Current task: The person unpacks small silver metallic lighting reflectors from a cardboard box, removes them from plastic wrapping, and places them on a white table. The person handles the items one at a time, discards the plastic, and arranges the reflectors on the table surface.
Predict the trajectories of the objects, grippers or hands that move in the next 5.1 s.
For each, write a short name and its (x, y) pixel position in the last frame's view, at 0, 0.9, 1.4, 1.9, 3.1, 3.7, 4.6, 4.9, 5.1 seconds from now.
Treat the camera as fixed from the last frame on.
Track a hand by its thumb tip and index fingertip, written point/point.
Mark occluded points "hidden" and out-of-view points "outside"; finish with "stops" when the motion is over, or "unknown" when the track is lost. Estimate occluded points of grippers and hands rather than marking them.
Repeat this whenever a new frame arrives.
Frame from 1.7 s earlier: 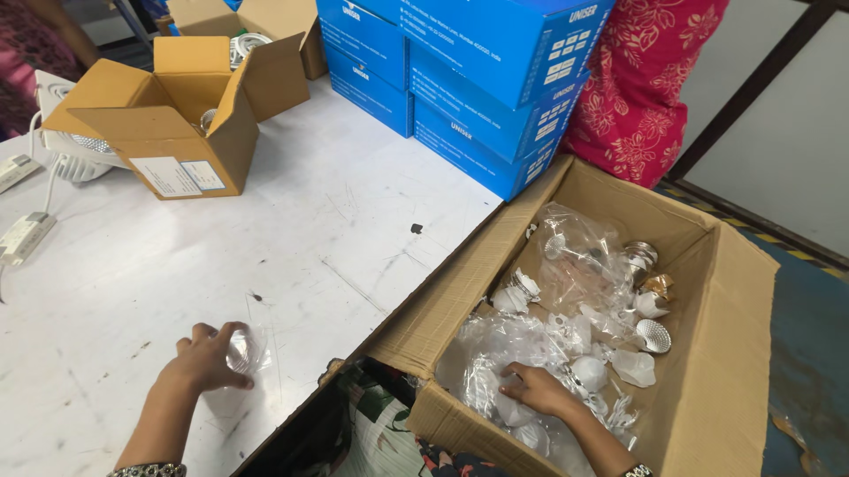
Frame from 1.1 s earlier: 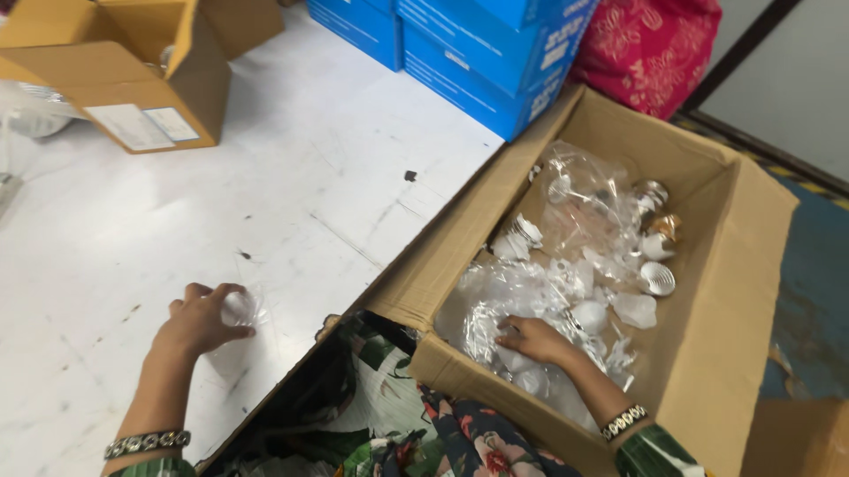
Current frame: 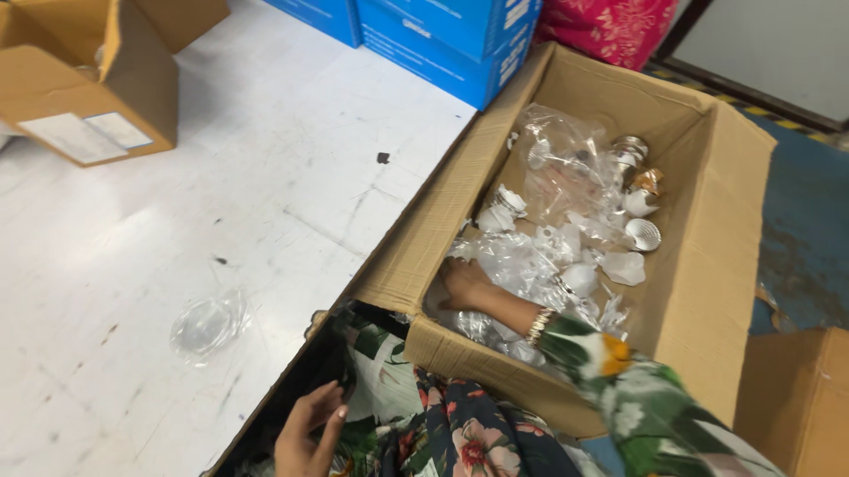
clear round lens disc: hidden (462, 272) (407, 313) (396, 308) (388, 312) (360, 316) (200, 331) (190, 341) (190, 341)
small clear plastic wrapper: hidden (463, 271) (404, 307) (393, 304) (382, 312) (362, 315) (424, 306) (518, 260) (703, 194)
left hand: (342, 415)/(331, 392) (377, 395)/(371, 369) (370, 327)/(375, 309) (358, 336)/(340, 316) (365, 336)/(359, 330) (329, 341)/(328, 339) (165, 353)/(175, 357) (160, 354)/(162, 368) (129, 392)/(125, 390)
right hand: (442, 307)/(441, 273) (491, 262)/(481, 263) (433, 297)/(426, 296) (421, 294)/(417, 294) (409, 298)/(402, 298) (398, 313)/(387, 314) (435, 285)/(422, 280) (536, 188)/(509, 212) (744, 136)/(730, 138)

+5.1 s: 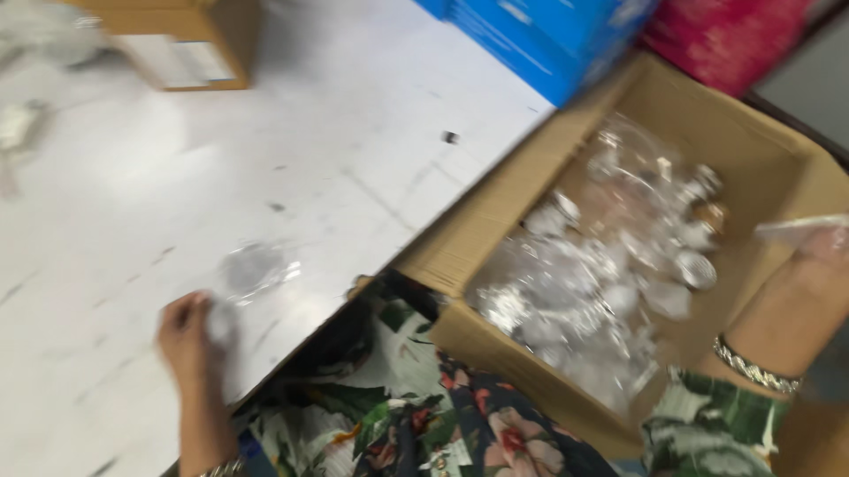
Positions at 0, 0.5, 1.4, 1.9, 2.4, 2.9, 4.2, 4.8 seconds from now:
clear round lens disc: hidden hidden hidden (533, 258) (548, 263) (568, 250) (545, 268) (556, 269)
small clear plastic wrapper: hidden hidden hidden (533, 257) (551, 263) (570, 249) (546, 266) (559, 270)
large crumpled plastic bag of reflectors: (550, 298) (546, 299) (562, 316) stops
left hand: (204, 299)/(200, 296) (205, 307)/(195, 306) (209, 314)/(201, 314) (196, 325)/(187, 321) (545, 294)/(518, 245) (537, 257)/(536, 253) (522, 254)/(518, 241) (557, 270)/(545, 246)
right hand: outside/(846, 179) (590, 301)/(601, 289) (497, 266)/(502, 249) (564, 260)/(565, 264) (581, 268)/(581, 270) (606, 247)/(603, 256) (579, 262)/(564, 258) (565, 278)/(559, 267)

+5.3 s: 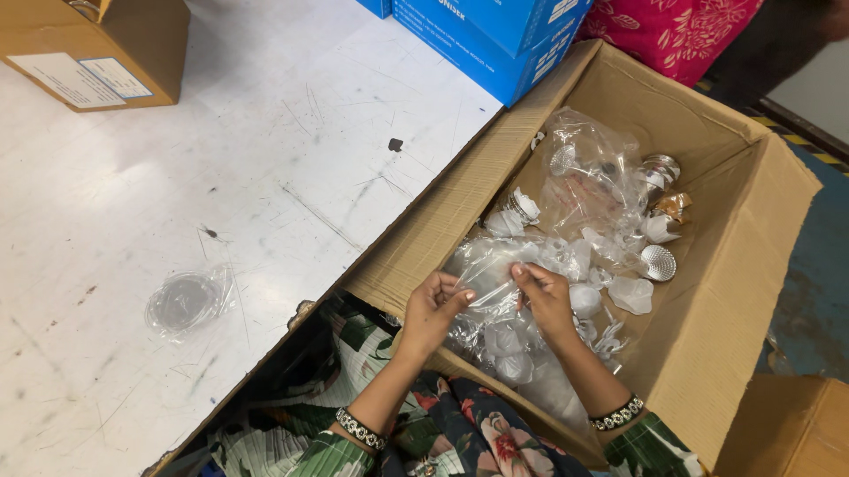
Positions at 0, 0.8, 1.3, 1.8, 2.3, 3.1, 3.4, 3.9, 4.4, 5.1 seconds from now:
clear round lens disc: (488, 274) (471, 274) (456, 298) (455, 272) (400, 267) (452, 286) (448, 275) (439, 282) (432, 282) (444, 286)
small clear plastic wrapper: (488, 276) (471, 270) (464, 293) (456, 270) (400, 266) (452, 283) (454, 272) (436, 281) (428, 278) (444, 266)
large crumpled plastic bag of reflectors: (501, 329) (517, 289) (493, 319) stops
left hand: (470, 292)/(463, 288) (451, 280)/(451, 275) (441, 267)/(440, 267) (449, 275)/(437, 257) (400, 265)/(395, 256) (437, 290)/(434, 280) (434, 290)/(430, 275) (390, 274)/(435, 262) (416, 298)/(418, 272) (406, 279)/(423, 284)
right hand: (518, 269)/(506, 276) (570, 248)/(576, 242) (518, 271)/(521, 265) (502, 278)/(495, 276) (524, 263)/(518, 261) (447, 317)/(441, 325) (494, 263)/(491, 245) (455, 249)/(453, 249) (454, 247)/(458, 245) (460, 271)/(460, 271)

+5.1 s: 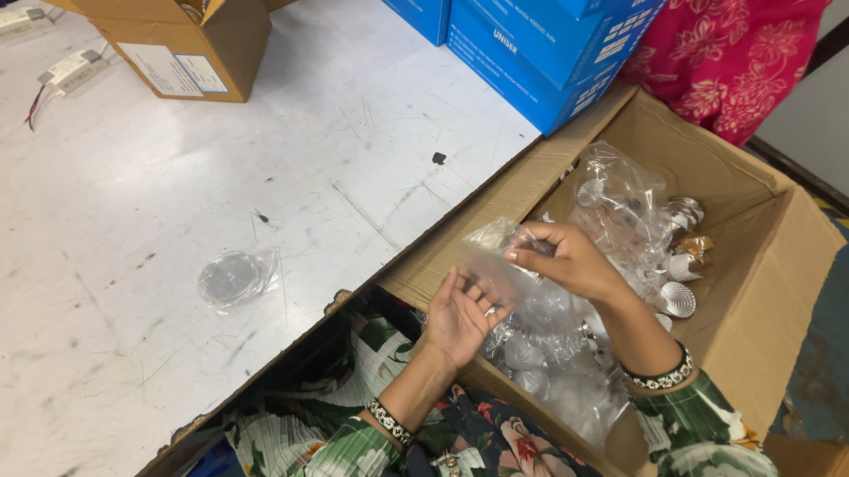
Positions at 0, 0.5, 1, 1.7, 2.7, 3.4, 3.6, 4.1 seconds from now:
clear round lens disc: (487, 277) (403, 273) (253, 260) (228, 272) stops
small clear plastic wrapper: (496, 252) (583, 235) (526, 273) (602, 278) hidden hidden hidden hidden
large clear plastic bag with pinkish patch: (624, 208) (624, 208) (624, 208) (624, 208) (624, 208) (644, 176) (645, 178) (627, 201)
left hand: (454, 264)/(470, 271) (399, 271)/(405, 255) (231, 253)/(216, 241) (290, 254)/(286, 241) (355, 326)/(357, 313) (334, 362)/(334, 347) (342, 364)/(344, 349) (377, 364)/(377, 347)
right hand: (511, 258)/(510, 258) (593, 240)/(590, 232) (538, 263)/(537, 245) (662, 242)/(635, 255) (563, 429)/(551, 414) (607, 217)/(642, 202) (610, 231)/(645, 205) (468, 356)/(452, 329)

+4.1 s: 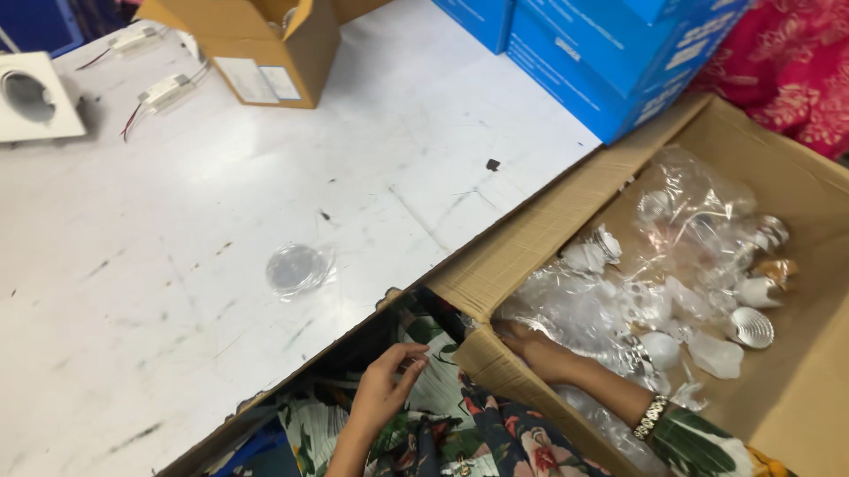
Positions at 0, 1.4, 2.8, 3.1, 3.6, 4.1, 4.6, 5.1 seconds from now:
silver faceted reflector cup: (654, 207) (654, 207) (654, 207) (654, 207) (654, 207) (654, 207) (654, 207) (653, 157)
large clear plastic bag with pinkish patch: (692, 219) (692, 219) (692, 219) (692, 219) (705, 203) (746, 230) (741, 250) (741, 250)
left hand: (421, 364)/(421, 348) (404, 381)/(406, 367) (315, 297)/(300, 231) (306, 292)/(302, 250) (324, 264)/(320, 222) (353, 228)/(355, 197) (345, 219)/(350, 200) (340, 211)/(348, 202)
right hand: (509, 367)/(495, 338) (614, 286)/(654, 250) (609, 309)/(624, 272) (626, 279)/(631, 258) (626, 162)/(648, 146) (651, 175)/(689, 147) (643, 192)/(671, 173) (636, 206)/(643, 175)

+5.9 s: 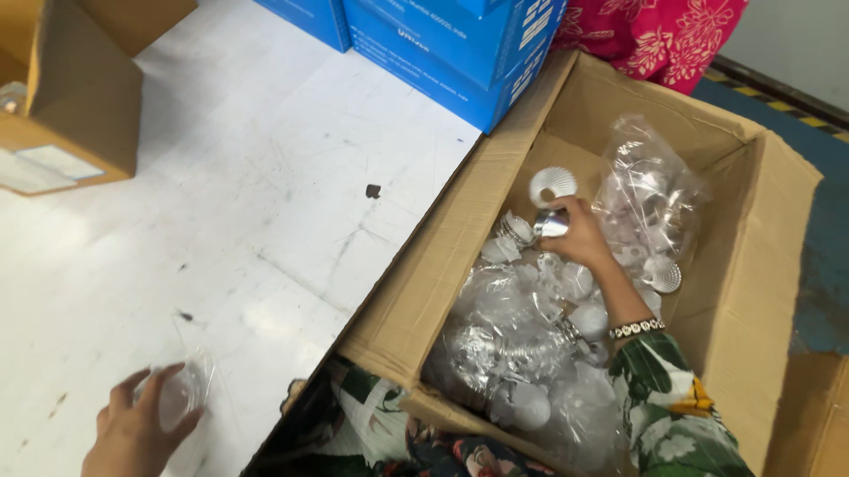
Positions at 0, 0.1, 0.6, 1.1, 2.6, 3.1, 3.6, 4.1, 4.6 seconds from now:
silver faceted reflector cup: (552, 188) (522, 216) (482, 311) hidden (496, 460) stops
silver faceted reflector cup: (552, 224) (532, 254) (500, 352) (446, 385) outside outside stops
left hand: (200, 414)/(178, 364) (197, 427)/(173, 378) outside/(139, 434) outside outside outside outside stops
right hand: (541, 243)/(553, 205) (526, 279)/(526, 238) (485, 365)/(499, 337) (457, 419)/(452, 347) outside/(306, 449) outside outside outside outside

